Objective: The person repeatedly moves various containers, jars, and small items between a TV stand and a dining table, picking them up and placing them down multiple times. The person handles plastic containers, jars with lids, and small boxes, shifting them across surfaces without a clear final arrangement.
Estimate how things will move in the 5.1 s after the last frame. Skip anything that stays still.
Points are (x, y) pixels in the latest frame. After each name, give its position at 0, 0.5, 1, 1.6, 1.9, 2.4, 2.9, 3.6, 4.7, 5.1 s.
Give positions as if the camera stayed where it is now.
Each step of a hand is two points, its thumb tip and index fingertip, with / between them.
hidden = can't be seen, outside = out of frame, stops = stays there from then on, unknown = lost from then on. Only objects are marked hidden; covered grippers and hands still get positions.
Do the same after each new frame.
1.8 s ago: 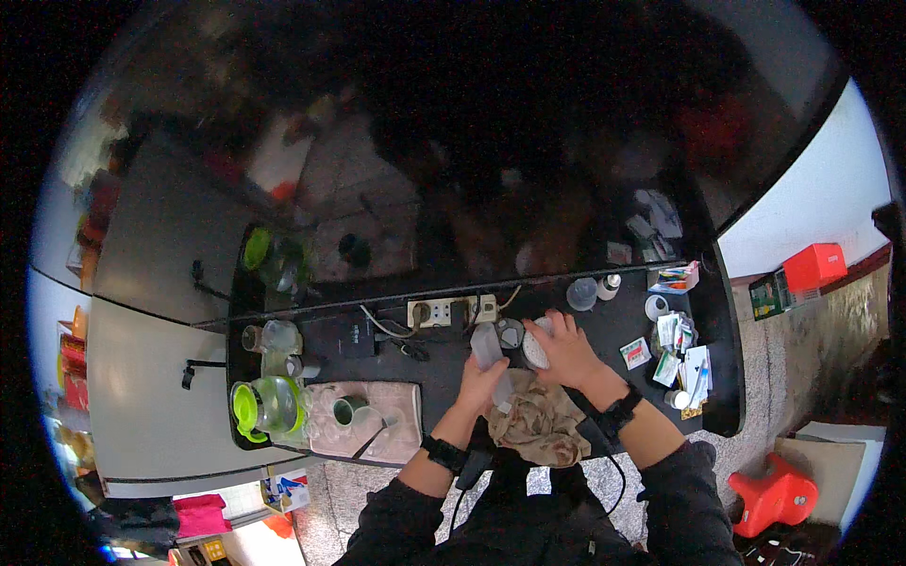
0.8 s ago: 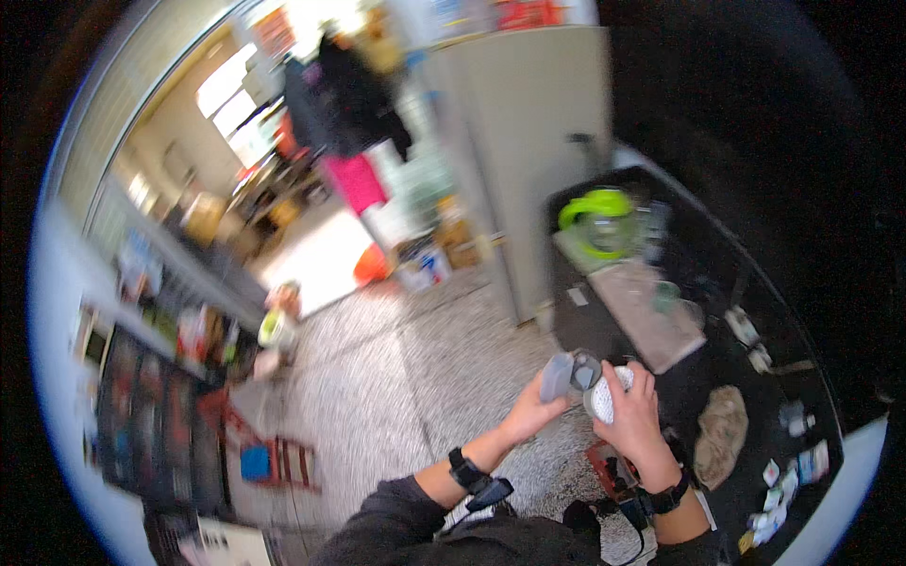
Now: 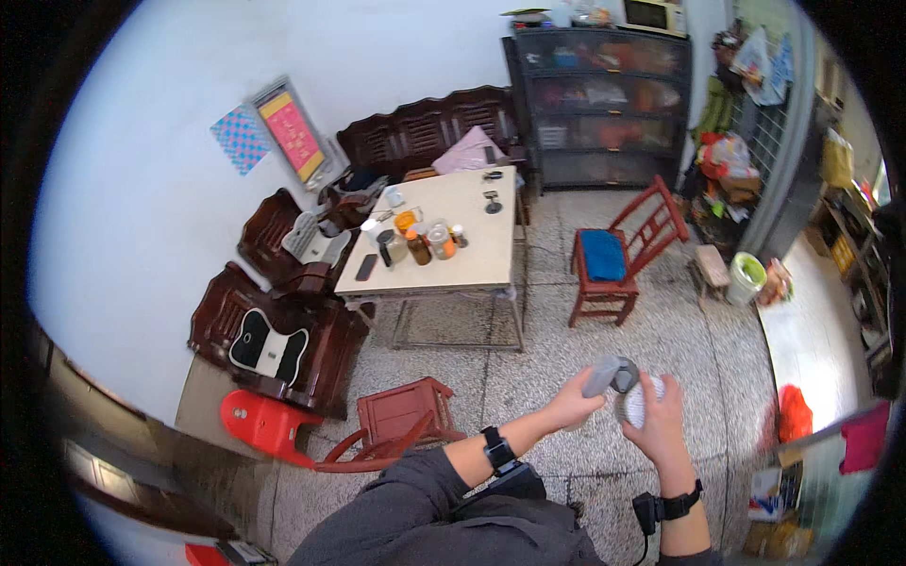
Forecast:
flat translucent plastic case: (600, 376) (478, 263) (457, 246) (458, 234) (462, 245) (464, 249) hidden hidden hidden hidden
small jar with dark gray lid: (624, 376) (501, 271) (476, 252) (472, 241) (472, 241) (472, 241) hidden hidden hidden hidden
round tub of cotton swabs: (641, 402) (520, 276) (494, 250) (490, 237) (485, 233) (476, 219) hidden hidden hidden hidden
left hand: (601, 403)/(607, 371) (499, 291)/(491, 275) (477, 268)/(470, 264) (471, 259)/(465, 264) (473, 271)/(463, 284) (459, 301)/(450, 313) (552, 474)/(545, 485) outside outside outside
right hand: (630, 425)/(645, 374) (525, 296)/(511, 260) (501, 264)/(482, 242) (498, 247)/(478, 230) (496, 242)/(476, 222) (475, 227)/(464, 220) (487, 378)/(476, 386) outside outside outside

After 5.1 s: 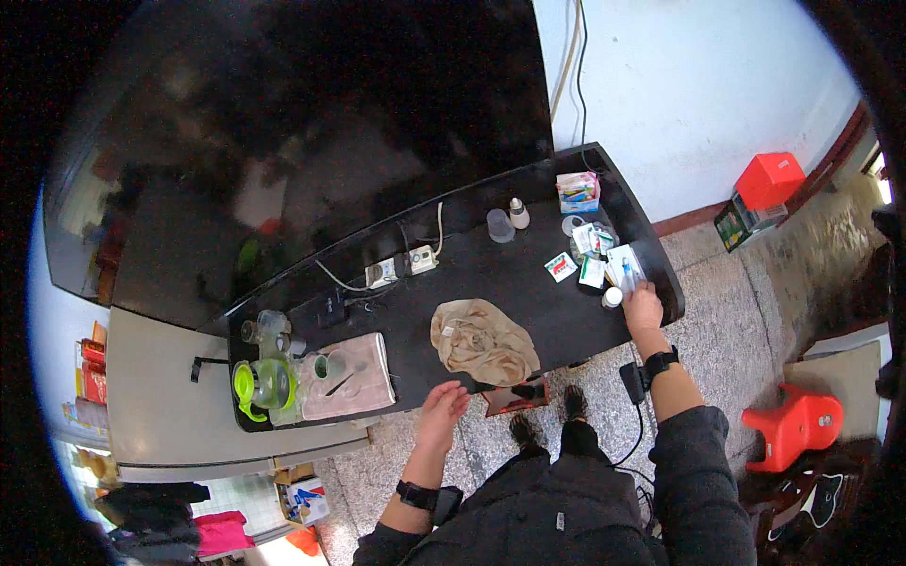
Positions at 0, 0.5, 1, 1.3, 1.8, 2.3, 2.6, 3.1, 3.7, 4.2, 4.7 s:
blue and white ointment tube: (630, 275) (599, 397) (561, 386) (551, 343) (555, 326) stops
small white pill bottle: (612, 297) (612, 297) (612, 297) (612, 297) (608, 296) (577, 306) stops
stack of gold-backed playing cards: (623, 266) (623, 266) (623, 266) (623, 266) (623, 266) (620, 264) (624, 267) (616, 283) (618, 285) (614, 291) (615, 293)
left hand: (453, 389)/(456, 384) (470, 375)/(472, 371) (462, 392)/(466, 388) (451, 401)/(456, 396) (432, 414)/(436, 411) (461, 403)/(465, 398) (469, 397)/(473, 393) (484, 392)/(488, 389) (486, 392)/(489, 388) (489, 391)/(493, 388) (498, 389)/(503, 387)
right hand: (631, 291)/(640, 288) (599, 406)/(597, 412) (562, 398)/(562, 399) (555, 354)/(559, 358) (599, 298)/(618, 288) (612, 286)/(631, 261) (621, 286)/(628, 264) (613, 301)/(630, 278) (608, 309)/(638, 280) (604, 316)/(638, 288) (600, 316)/(638, 295)

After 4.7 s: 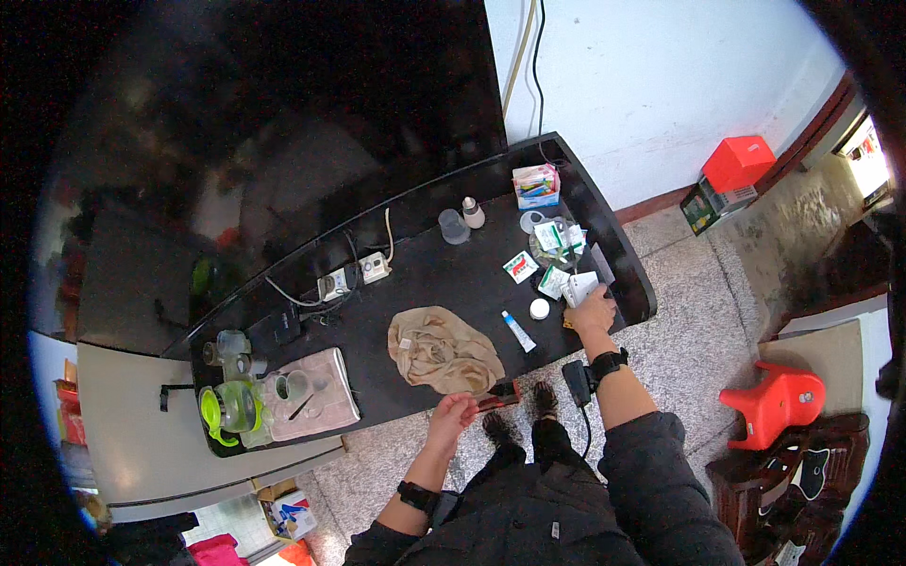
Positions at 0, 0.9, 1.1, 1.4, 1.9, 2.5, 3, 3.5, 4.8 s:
stack of gold-backed playing cards: (580, 289) (581, 285) (588, 295) (575, 321) (465, 372) (489, 360) (442, 388) (469, 374) (450, 402)
single gold-backed playing card: (601, 299) (601, 299) (601, 299) (601, 299) (589, 295) (504, 346) hidden hidden hidden
black bead bracelet: hidden hidden hidden hidden (537, 285) (537, 285) (534, 288) (496, 331) hidden
green and white sachet: (553, 283) (553, 283) (553, 283) (553, 283) (553, 283) (553, 283) (553, 283) (553, 283) (549, 237)
left hand: (463, 399)/(469, 396) (460, 399)/(465, 395) (461, 397)/(466, 393) (481, 380)/(486, 366) (453, 358)/(459, 351) (475, 344)/(488, 333) (428, 376)/(439, 364) (455, 364)/(466, 346) (439, 391)/(446, 379)
right hand: (565, 314)/(605, 290) (568, 304)/(601, 293) (583, 314)/(611, 287) (559, 346)/(586, 314) (578, 312)/(608, 291) (522, 349)/(522, 342) (532, 289)/(536, 279) (511, 332)/(510, 333) (536, 258)/(535, 252)

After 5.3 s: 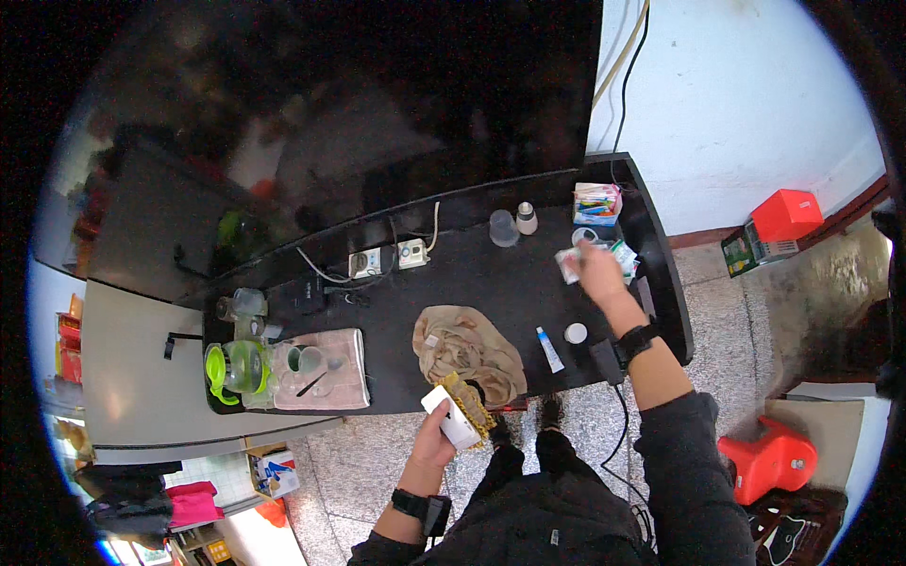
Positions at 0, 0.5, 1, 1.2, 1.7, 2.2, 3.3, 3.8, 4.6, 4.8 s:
small white pill bottle: (575, 334) (575, 334) (575, 334) (575, 334) (575, 334) (610, 318) hidden hidden hidden hidden
stack of gold-backed playing cards: (457, 412) (465, 405) (458, 411) (456, 414) (446, 421) (444, 422) (360, 493) outside outside outside
black bead bracelet: hidden hidden hidden hidden hidden hidden (362, 465) outside outside outside
white sachet with red logo: (571, 265) (605, 259) (605, 259) (605, 259) (605, 259) (605, 259) hidden hidden hidden hidden
left hand: (444, 400)/(453, 389) (453, 392)/(462, 380) (444, 398)/(455, 387) (442, 403)/(453, 392) (432, 409)/(445, 398) (432, 410)/(444, 398) (339, 488)/(351, 470) outside outside outside
right hand: (573, 264)/(580, 257) (639, 297)/(645, 290) (641, 300)/(647, 271) (638, 304)/(644, 278) (600, 347)/(612, 314) (595, 325)/(614, 306) (351, 448)/(351, 451) outside outside outside

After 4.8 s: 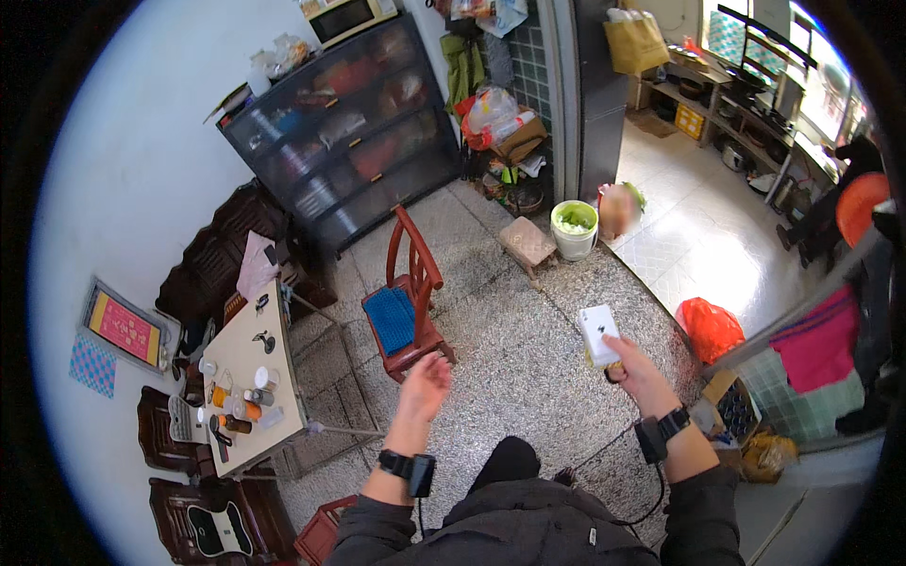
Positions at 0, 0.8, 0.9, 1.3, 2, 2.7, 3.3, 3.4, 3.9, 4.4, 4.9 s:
stack of gold-backed playing cards: (600, 335) (587, 190) (583, 188) hidden hidden hidden hidden hidden hidden hidden hidden
black bead bracelet: (613, 375) (563, 243) (560, 236) (543, 202) (443, 513) outside hidden hidden hidden hidden hidden
left hand: (429, 354)/(437, 353) (430, 250)/(431, 252) (435, 254)/(437, 256) (456, 257)/(454, 259) (456, 524)/(444, 516) outside unknown
right hand: (607, 338)/(603, 340) (589, 187)/(590, 197) (587, 185)/(588, 196) (535, 198)/(539, 202) (425, 512)/(429, 514) outside unknown

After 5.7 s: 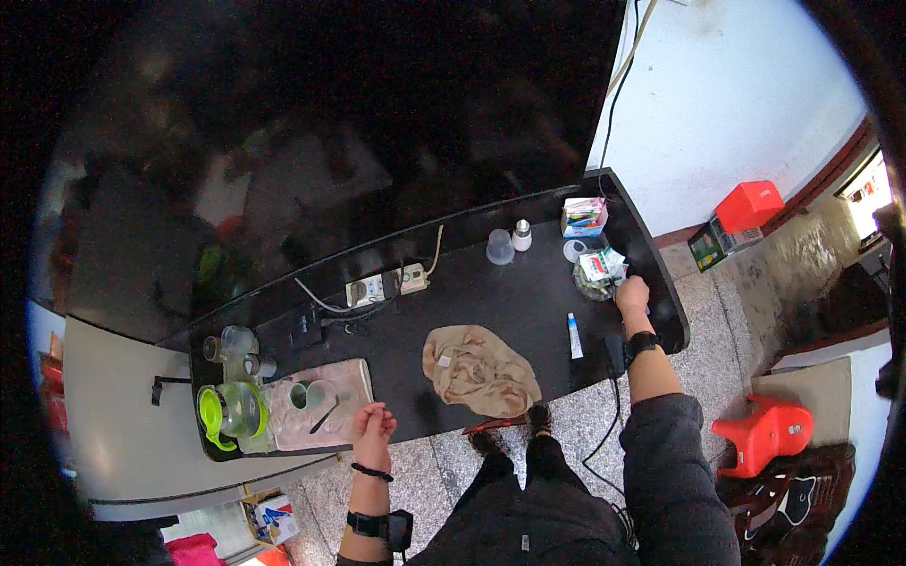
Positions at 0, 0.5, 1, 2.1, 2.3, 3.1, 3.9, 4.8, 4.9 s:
white sachet with red logo: (596, 266) (581, 272) (585, 267) (585, 267) (585, 267) (576, 273) (587, 308) outside outside
glass ashtray holding packets: (599, 276) (586, 280) (589, 276) (589, 276) (589, 276) (580, 283) (591, 319) outside outside
colorful open box of medicines: (583, 216) (583, 216) (583, 216) (527, 319) (483, 346) (432, 357) (434, 349) outside outside
right hand: (622, 282)/(625, 284) (605, 286)/(608, 280) (594, 271)/(605, 269) (553, 328)/(552, 322) (553, 321)/(551, 312) (596, 291)/(599, 279) (611, 331)/(616, 318) outside outside

